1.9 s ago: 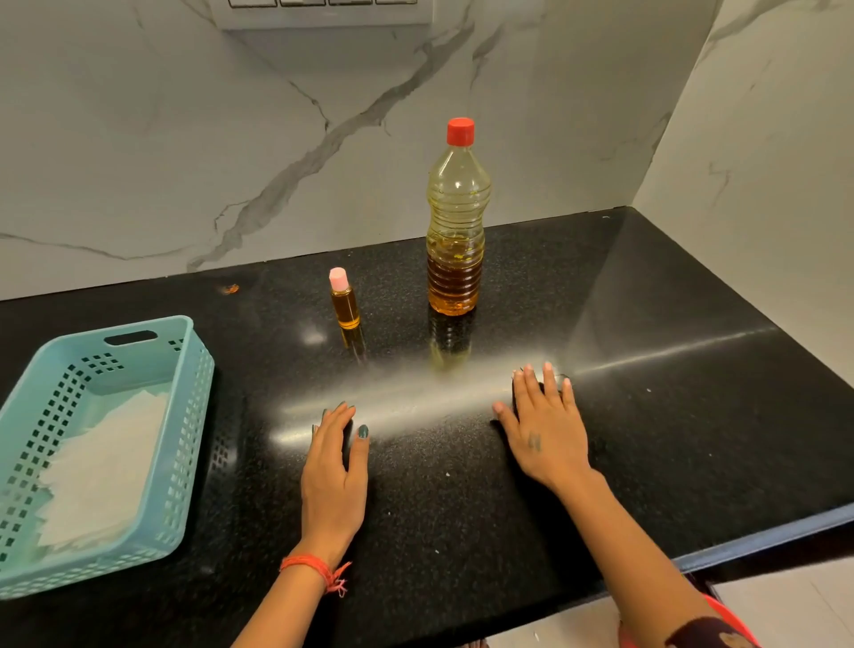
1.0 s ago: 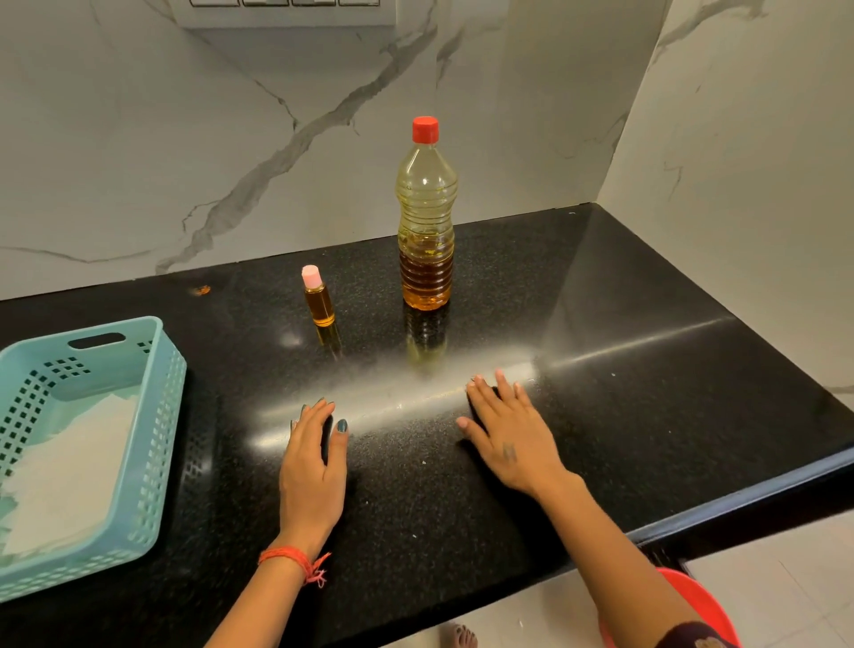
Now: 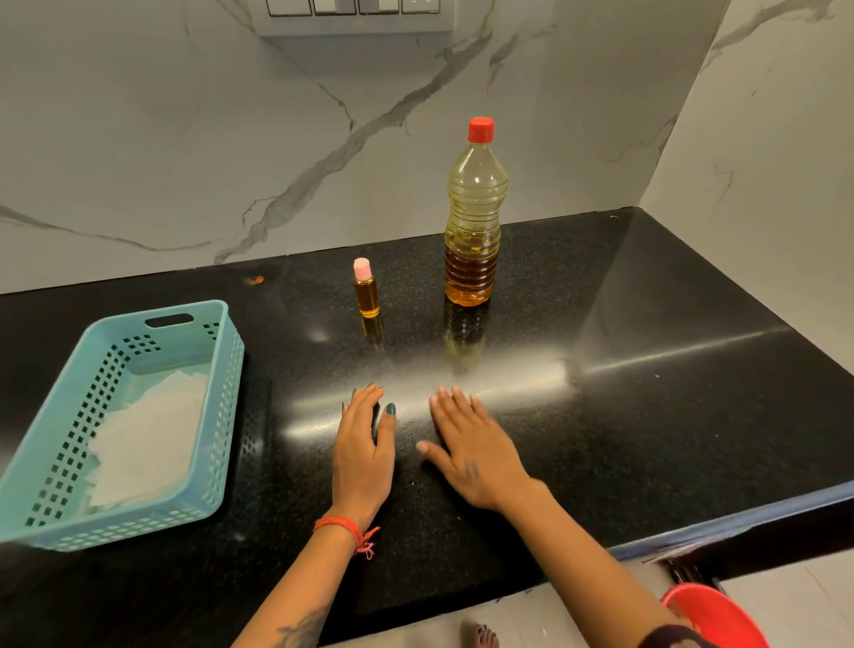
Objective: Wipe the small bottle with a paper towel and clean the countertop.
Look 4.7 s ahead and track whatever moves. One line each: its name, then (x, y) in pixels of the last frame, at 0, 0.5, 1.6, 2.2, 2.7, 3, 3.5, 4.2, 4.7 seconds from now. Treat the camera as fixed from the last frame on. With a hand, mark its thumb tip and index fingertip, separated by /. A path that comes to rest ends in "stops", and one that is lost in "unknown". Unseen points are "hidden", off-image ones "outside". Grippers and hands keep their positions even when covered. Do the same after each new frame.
left hand: (388, 411)/(385, 389) (369, 403)/(368, 383) (372, 419)/(371, 397) (397, 414)/(391, 393) (409, 411)/(399, 393) (405, 413)/(397, 395) (381, 413)/(371, 392) (375, 427)/(371, 403) (359, 448)/(357, 421)
right hand: (425, 444)/(435, 390) (389, 432)/(407, 386) (458, 464)/(457, 405) (502, 446)/(495, 396) (514, 409)/(521, 368) (547, 367)/(570, 340) (367, 396)/(373, 354) (533, 401)/(560, 374) (355, 509)/(351, 450)

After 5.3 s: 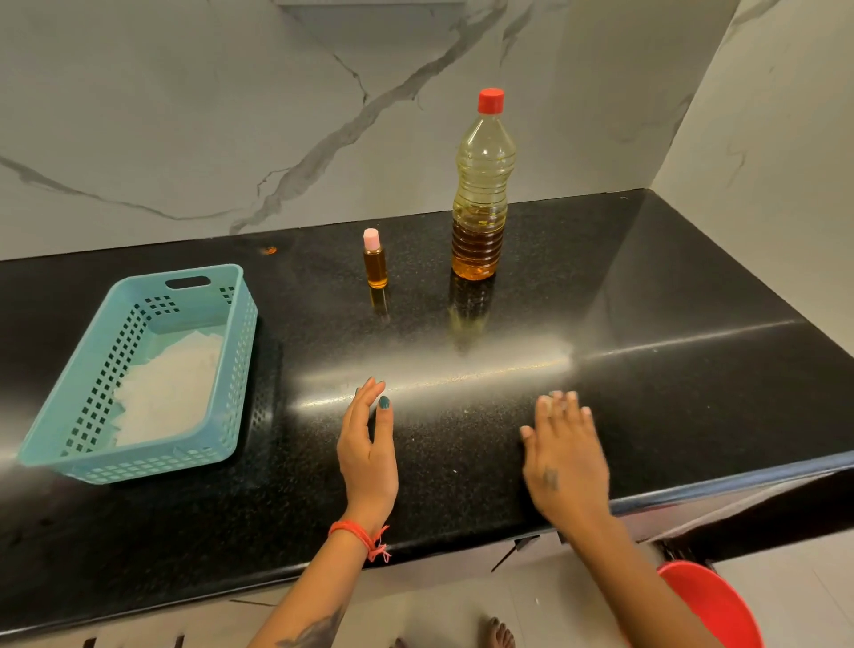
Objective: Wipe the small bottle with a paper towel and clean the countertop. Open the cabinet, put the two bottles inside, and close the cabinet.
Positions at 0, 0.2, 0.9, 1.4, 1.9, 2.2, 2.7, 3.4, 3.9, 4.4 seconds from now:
crumpled paper towel: hidden hidden (510, 408) (764, 454) outside (819, 611) hidden hidden hidden hidden
left hand: (385, 402)/(385, 381) (385, 402)/(385, 381) (424, 379)/(428, 358) (559, 366)/(568, 347) (674, 403)/(680, 380) (674, 404)/(686, 382) (635, 386)/(643, 360) (426, 347)/(409, 315) unknown
right hand: (529, 424)/(546, 395) (436, 448)/(437, 418) (524, 419)/(521, 390) (769, 467)/(773, 444) outside outside outside (531, 324)/(538, 301) unknown

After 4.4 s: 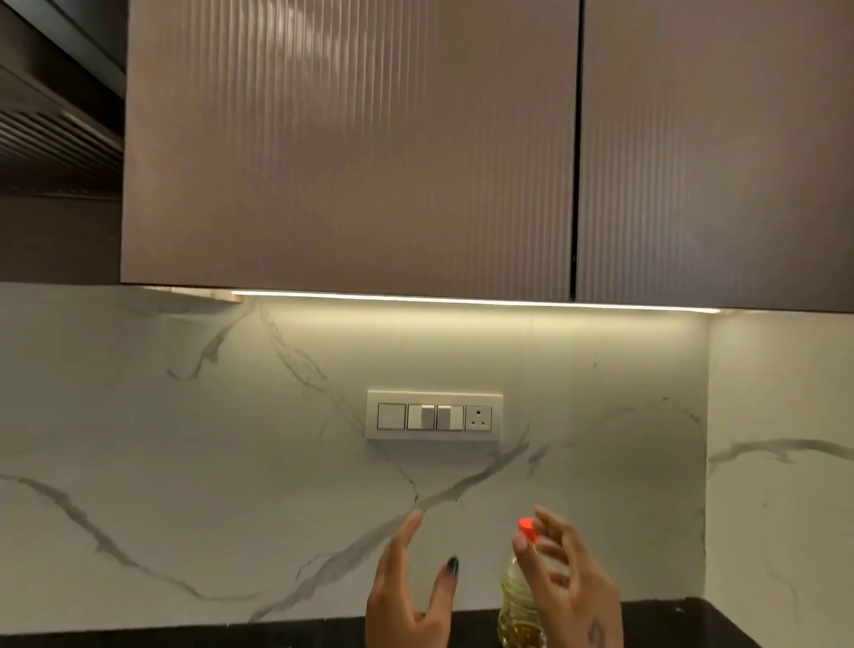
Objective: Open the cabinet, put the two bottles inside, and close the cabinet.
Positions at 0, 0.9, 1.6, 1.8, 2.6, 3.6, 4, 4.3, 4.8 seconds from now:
brown ribbed cabinet door: (350, 140) (350, 140) (355, 29) (363, 25) outside outside outside (62, 4) (26, 107)

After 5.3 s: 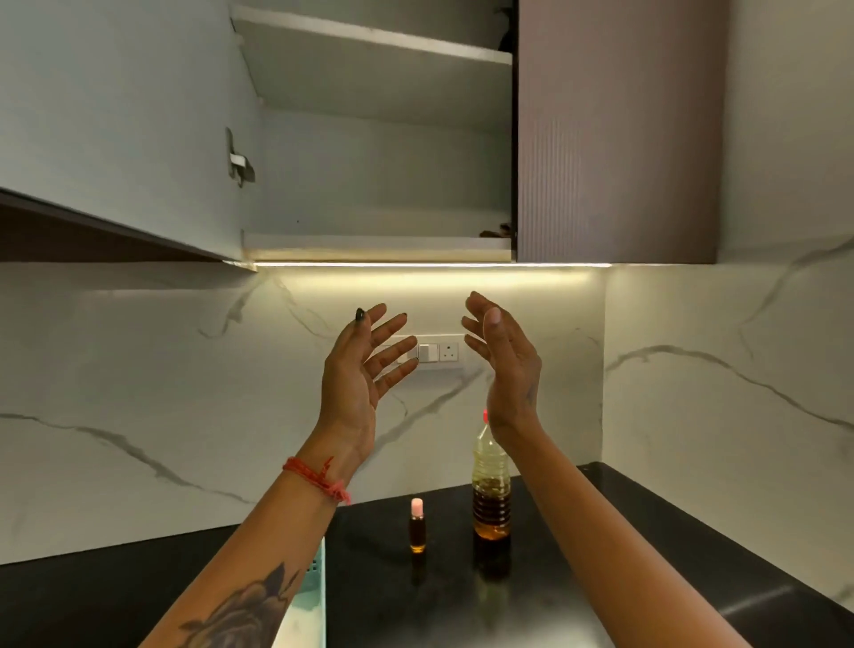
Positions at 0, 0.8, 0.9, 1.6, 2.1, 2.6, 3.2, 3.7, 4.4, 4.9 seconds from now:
large oil bottle with red cap: (491, 481) (491, 481) (491, 481) (491, 463) (497, 459) (513, 396) (498, 252) (460, 139) (395, 178) (388, 195)
small oil bottle with pink cap: (418, 526) (418, 526) (418, 526) (413, 526) (409, 516) (411, 444) (384, 256) (347, 173) (328, 203) (327, 209)
left hand: (368, 321)/(390, 310) (427, 500)/(418, 493) (428, 512)/(415, 503) (430, 533)/(414, 519) (429, 524)/(410, 510) (430, 448)/(414, 435) (404, 265)/(390, 260) (366, 182)/(349, 174) (336, 216)/(329, 210) unknown
right hand: (493, 316)/(474, 298) (512, 457)/(514, 447) (509, 468)/(516, 459) (475, 499)/(498, 468) (477, 489)/(504, 460) (490, 433)/(516, 396) (477, 286)/(495, 252) (439, 159)/(454, 146) (374, 191)/(395, 182) (370, 207)/(392, 199)

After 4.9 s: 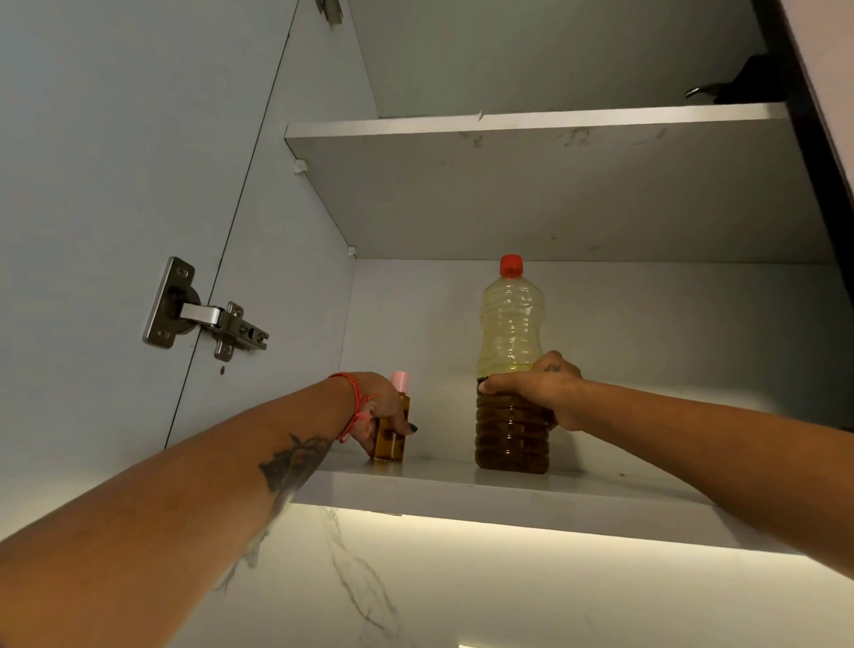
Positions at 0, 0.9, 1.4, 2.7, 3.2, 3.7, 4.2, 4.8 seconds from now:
small oil bottle with pink cap: (392, 394) (384, 413) (384, 413) (384, 413) hidden hidden hidden hidden
brown ribbed cabinet door: (113, 200) (113, 200) (113, 200) outside outside (448, 35) (481, 136) (451, 215)
right hand: (477, 387)/(520, 372) (522, 276)/(569, 297) unknown

